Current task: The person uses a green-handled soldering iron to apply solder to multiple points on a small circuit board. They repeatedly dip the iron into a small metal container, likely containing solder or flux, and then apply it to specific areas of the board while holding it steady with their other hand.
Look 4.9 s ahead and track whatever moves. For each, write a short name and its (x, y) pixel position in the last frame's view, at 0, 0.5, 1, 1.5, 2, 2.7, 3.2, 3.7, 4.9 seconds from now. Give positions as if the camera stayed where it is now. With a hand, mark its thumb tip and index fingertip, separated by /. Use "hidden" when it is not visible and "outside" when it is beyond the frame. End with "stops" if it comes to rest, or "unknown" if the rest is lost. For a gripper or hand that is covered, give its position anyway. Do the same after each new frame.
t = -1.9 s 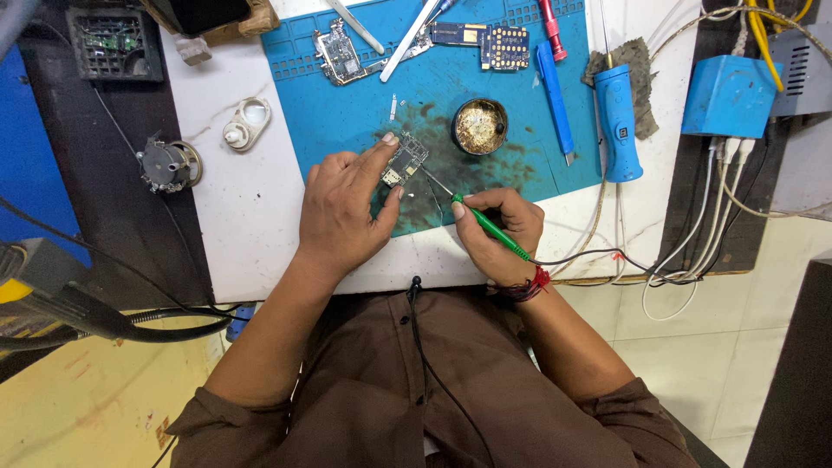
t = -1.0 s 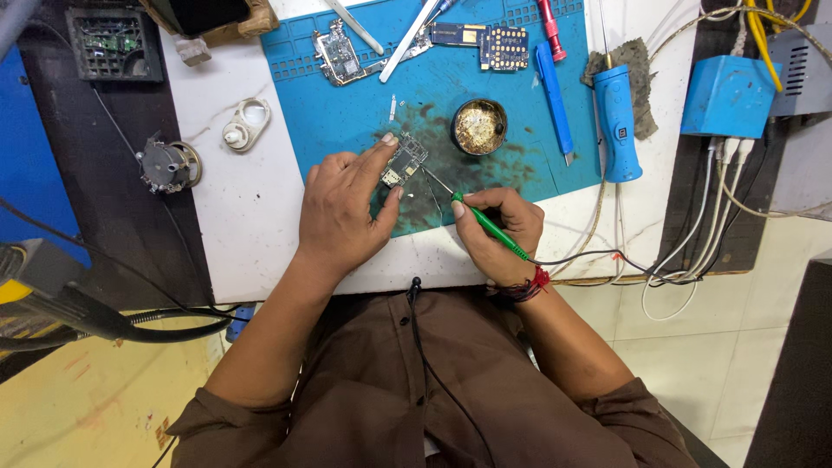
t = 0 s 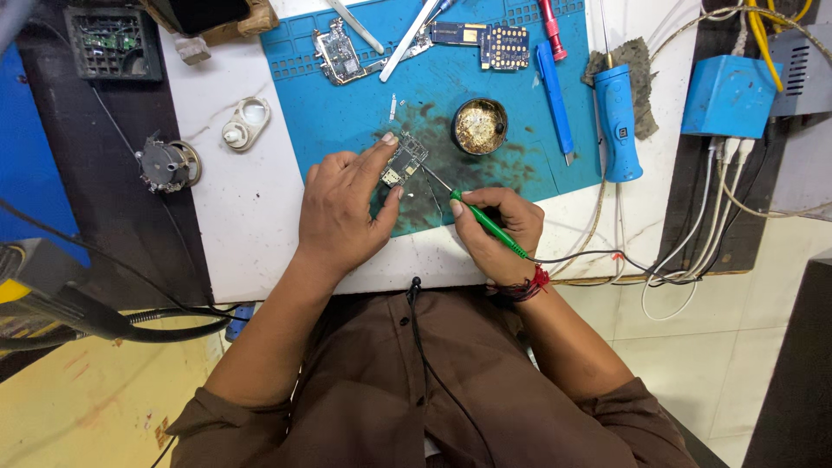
green-handled soldering iron: (478, 216) (480, 214) (485, 220) (543, 180) (539, 180) (483, 215) (471, 213) stops
left hand: (396, 193)/(392, 140) (396, 193)/(392, 140) (396, 193)/(392, 140) (399, 195)/(395, 142) (416, 202)/(399, 146) (426, 205)/(403, 157) (424, 202)/(406, 167) stops
right hand: (460, 204)/(468, 199) (460, 203)/(468, 198) (466, 205)/(475, 201) (525, 161)/(534, 160) (521, 152)/(533, 156) (464, 200)/(476, 196) (452, 198)/(462, 196) stops

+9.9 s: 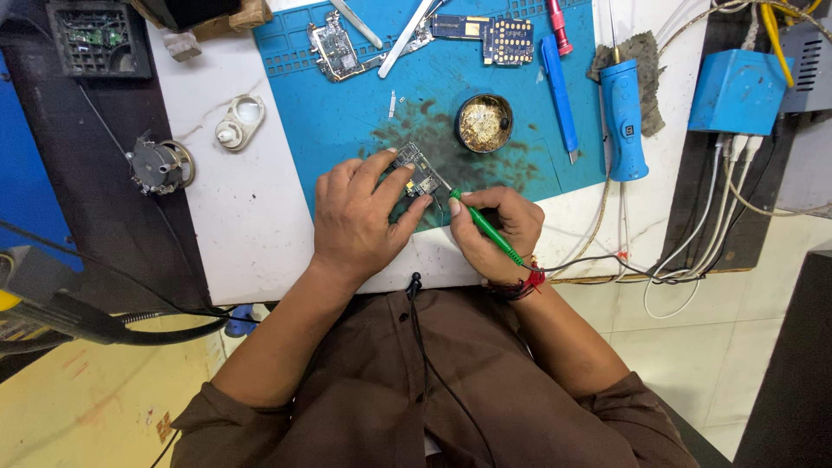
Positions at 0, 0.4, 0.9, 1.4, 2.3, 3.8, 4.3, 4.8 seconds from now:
small circuit board: (416, 172) (416, 171) (416, 171) (416, 170) (416, 170) (392, 151) stops
left hand: (426, 202)/(408, 170) (427, 203)/(409, 169) (426, 203)/(408, 169) (427, 203)/(409, 169) (426, 202)/(408, 168) (391, 183)/(406, 160) stops

